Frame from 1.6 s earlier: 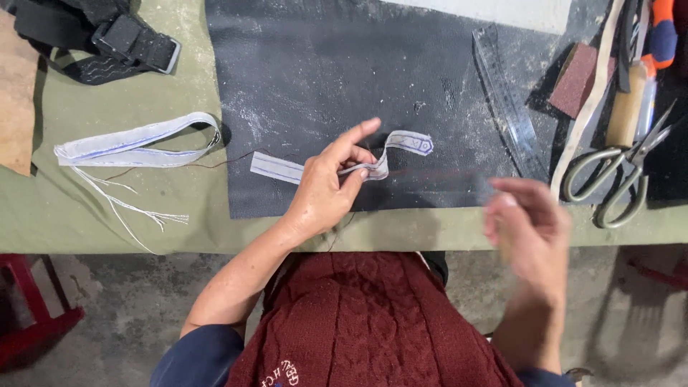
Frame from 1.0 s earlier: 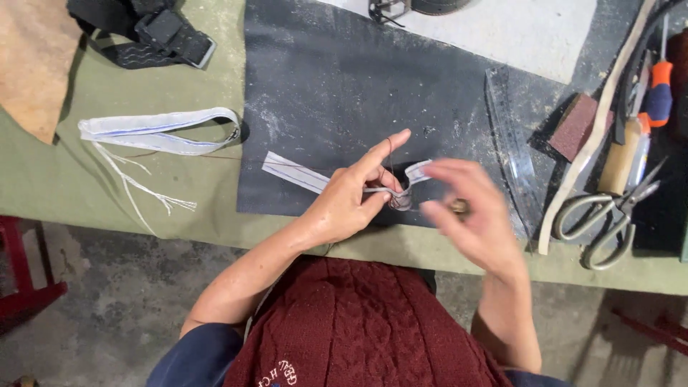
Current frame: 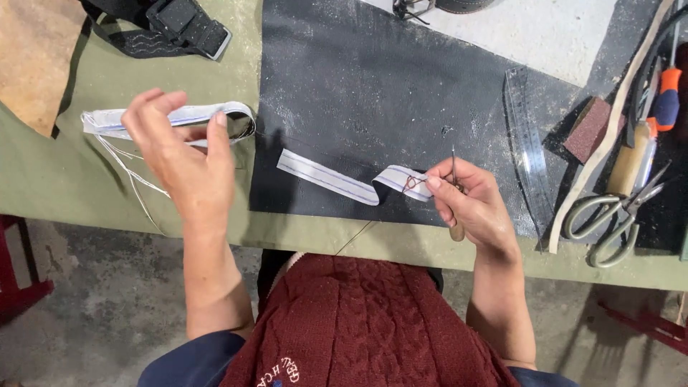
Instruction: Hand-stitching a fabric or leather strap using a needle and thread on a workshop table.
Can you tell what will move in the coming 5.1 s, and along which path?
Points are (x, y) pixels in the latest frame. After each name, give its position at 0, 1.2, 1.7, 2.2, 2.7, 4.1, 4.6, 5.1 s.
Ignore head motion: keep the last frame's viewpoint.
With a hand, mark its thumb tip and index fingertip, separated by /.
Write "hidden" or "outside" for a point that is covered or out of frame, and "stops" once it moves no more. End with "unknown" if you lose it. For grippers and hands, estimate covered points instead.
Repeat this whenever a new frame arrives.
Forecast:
white strap with blue lines and pointed tip: (385, 178) (383, 191) (375, 170) (375, 168) (377, 199) (396, 251) (404, 220) (424, 197)
wooden-handled stitching awl: (456, 198) (438, 214) (453, 235) (441, 228) (427, 221) (477, 230) (491, 235) (477, 221)
dark brown thread: (411, 183) (387, 199) (378, 187) (382, 181) (386, 213) (431, 233) (420, 218) (431, 205)
left hand: (217, 114)/(190, 103) (372, 202)/(368, 185) (369, 193)/(368, 180) (371, 194)/(366, 190) (377, 184)/(387, 172) (400, 186)/(396, 216) (356, 154)/(354, 186) (428, 216)/(423, 200)
right hand: (430, 179)/(428, 187) (419, 187)/(414, 186) (478, 190)/(471, 191) (507, 203)/(518, 188) (399, 214)/(388, 210) (440, 222)/(436, 220) (450, 222)/(446, 224) (446, 199)/(442, 199)

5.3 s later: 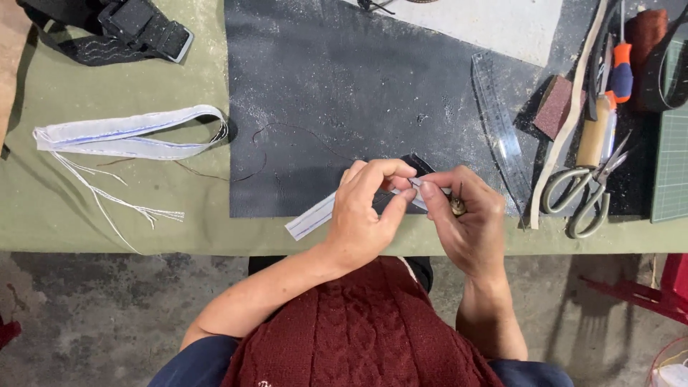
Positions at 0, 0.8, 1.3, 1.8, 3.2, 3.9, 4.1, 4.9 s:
white strap with blue lines and pointed tip: (412, 190) (416, 227) (377, 227) (359, 208) (280, 143) (343, 146) (343, 144) (341, 152)
wooden-handled stitching awl: (458, 205) (471, 237) (508, 234) (531, 243) (504, 171) (479, 153) (485, 157) (504, 158)
dark brown thread: (417, 183) (423, 221) (400, 227) (382, 210) (331, 146) (371, 141) (372, 140) (370, 146)
left hand: (415, 192)/(412, 176) (419, 221)/(431, 185) (370, 234)/(382, 204) (311, 211)/(349, 191) (196, 119)/(182, 78) (364, 152)/(376, 126) (365, 151)/(376, 126) (360, 153)/(368, 135)
right hand: (425, 182)/(421, 183) (429, 218)/(424, 210) (466, 215)/(471, 213) (482, 217)/(489, 218) (494, 138)/(489, 121) (459, 156)/(467, 149) (461, 161)/(470, 144) (482, 147)/(473, 152)

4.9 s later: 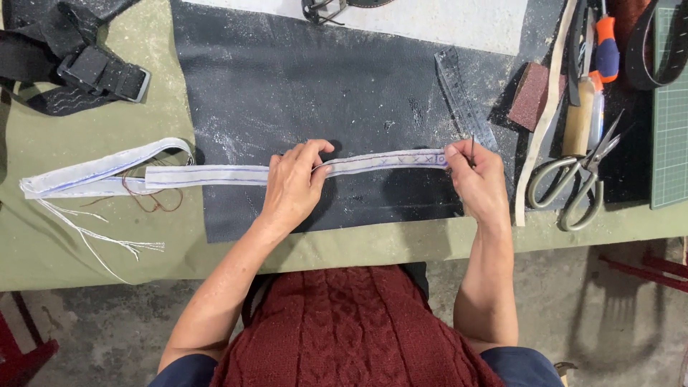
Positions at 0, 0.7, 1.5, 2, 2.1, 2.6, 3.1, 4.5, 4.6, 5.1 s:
white strap with blue lines and pointed tip: (306, 171) (300, 175) (318, 181) (320, 181) (319, 180) (323, 181) (327, 185) (334, 177) stops
wooden-handled stitching awl: (473, 161) (472, 144) (397, 172) (392, 168) (392, 164) (391, 177) (387, 176) (379, 179) stops
dark brown thread: (333, 162) (328, 164) (336, 172) (346, 168) (347, 167) (309, 175) (341, 174) (349, 166) stops
left hand: (325, 170)/(331, 152) (325, 174)/(329, 156) (329, 177)/(331, 161) (334, 175)/(340, 169) (335, 177)/(341, 170) (359, 199)/(367, 190) (343, 188)/(335, 170) (348, 174)/(354, 156) (351, 175)/(355, 157) (352, 172)/(351, 166)
right hand: (450, 151)/(442, 157) (462, 135)/(458, 135) (388, 163)/(372, 151) (388, 167)/(373, 149) (391, 163)/(375, 145) (386, 174)/(371, 162) (381, 176)/(371, 170) (380, 183)/(375, 181) stops

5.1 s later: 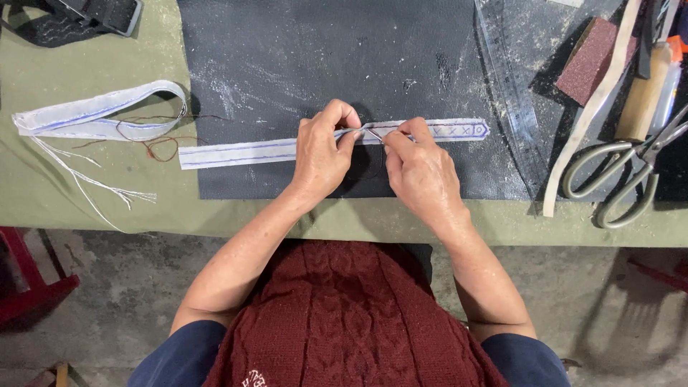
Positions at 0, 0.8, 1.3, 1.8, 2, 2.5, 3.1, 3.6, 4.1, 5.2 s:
white strap with blue lines and pointed tip: (340, 138) (342, 139) (340, 143) (331, 147) (333, 146) (337, 148) (327, 146) (329, 160) (333, 176) (330, 179)
wooden-handled stitching awl: (389, 146) (387, 143) (388, 141) (386, 145) (384, 144) (387, 143) (366, 151) (362, 158) (364, 161) (359, 185)
dark brown thread: (360, 128) (370, 124) (373, 128) (352, 127) (345, 126) (316, 130) (334, 139) (289, 139) (332, 138) (342, 144)
left hand: (358, 135)/(357, 127) (357, 135)/(361, 139) (363, 133)/(360, 146) (364, 139)/(354, 130) (362, 138)/(361, 133) (360, 140)/(366, 143) (330, 142)/(340, 136) (339, 153)/(345, 152) (334, 150)/(348, 131) (337, 181)/(358, 123)
right hand: (392, 150)/(385, 150) (392, 141)/(387, 151) (389, 140)/(386, 149) (387, 143)/(380, 143) (384, 141)/(377, 142) (382, 142)/(373, 141) (371, 155)/(350, 121) (361, 155)/(344, 153) (363, 164)/(350, 158) (360, 186)/(344, 182)

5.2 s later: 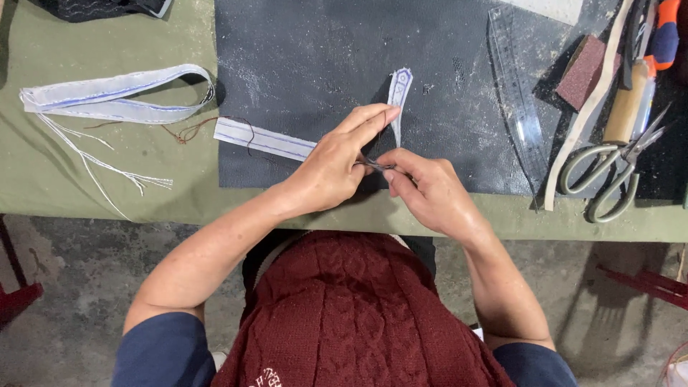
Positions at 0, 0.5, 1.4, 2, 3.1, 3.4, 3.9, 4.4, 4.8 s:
white strap with blue lines and pointed tip: (363, 163) (360, 170) (368, 168) (379, 169) (388, 168) (387, 170) stops
wooden-handled stitching awl: (391, 170) (403, 190) (425, 188) (429, 192) (435, 184) (435, 187) (436, 190) (431, 191) (431, 192)
dark brown thread: (378, 129) (378, 147) (373, 137) (381, 139) (397, 144) (396, 143) (392, 143) (393, 143) (398, 146)
left hand: (369, 167)/(396, 109) (364, 173)/(395, 135) (394, 174)/(401, 126) (400, 170)/(409, 130) (407, 167)/(417, 132) (399, 172)/(415, 129) (397, 169)/(411, 128) stops
right hand: (392, 171)/(377, 167) (407, 193)/(379, 174) (422, 187)/(414, 141) (424, 189)/(422, 155) (431, 184)/(431, 170) (429, 185)/(425, 180) (429, 187)/(422, 186) (424, 186)/(416, 183) (423, 186)/(415, 186)

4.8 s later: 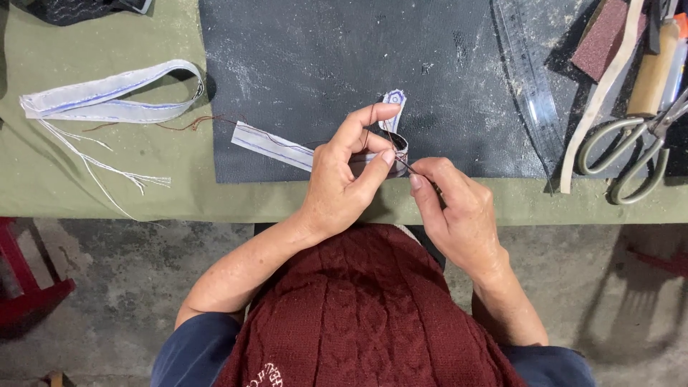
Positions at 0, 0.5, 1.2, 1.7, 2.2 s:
white strap with blue lines and pointed tip: (370, 160) (355, 146) (352, 169) (306, 183) (298, 149)
wooden-handled stitching awl: (426, 180) (530, 182) (402, 178) (367, 181) (355, 175)
dark brown thread: (387, 132) (400, 144) (355, 140) (292, 156) (253, 148)
left hand: (385, 157)/(394, 108) (367, 144)/(360, 88) (364, 169)/(369, 111) (276, 122)/(263, 86) (238, 116)/(215, 86)
right hand: (418, 174)/(409, 174) (531, 162)/(532, 157) (379, 177)/(374, 164) (342, 189)/(345, 193) (329, 170)/(330, 170)

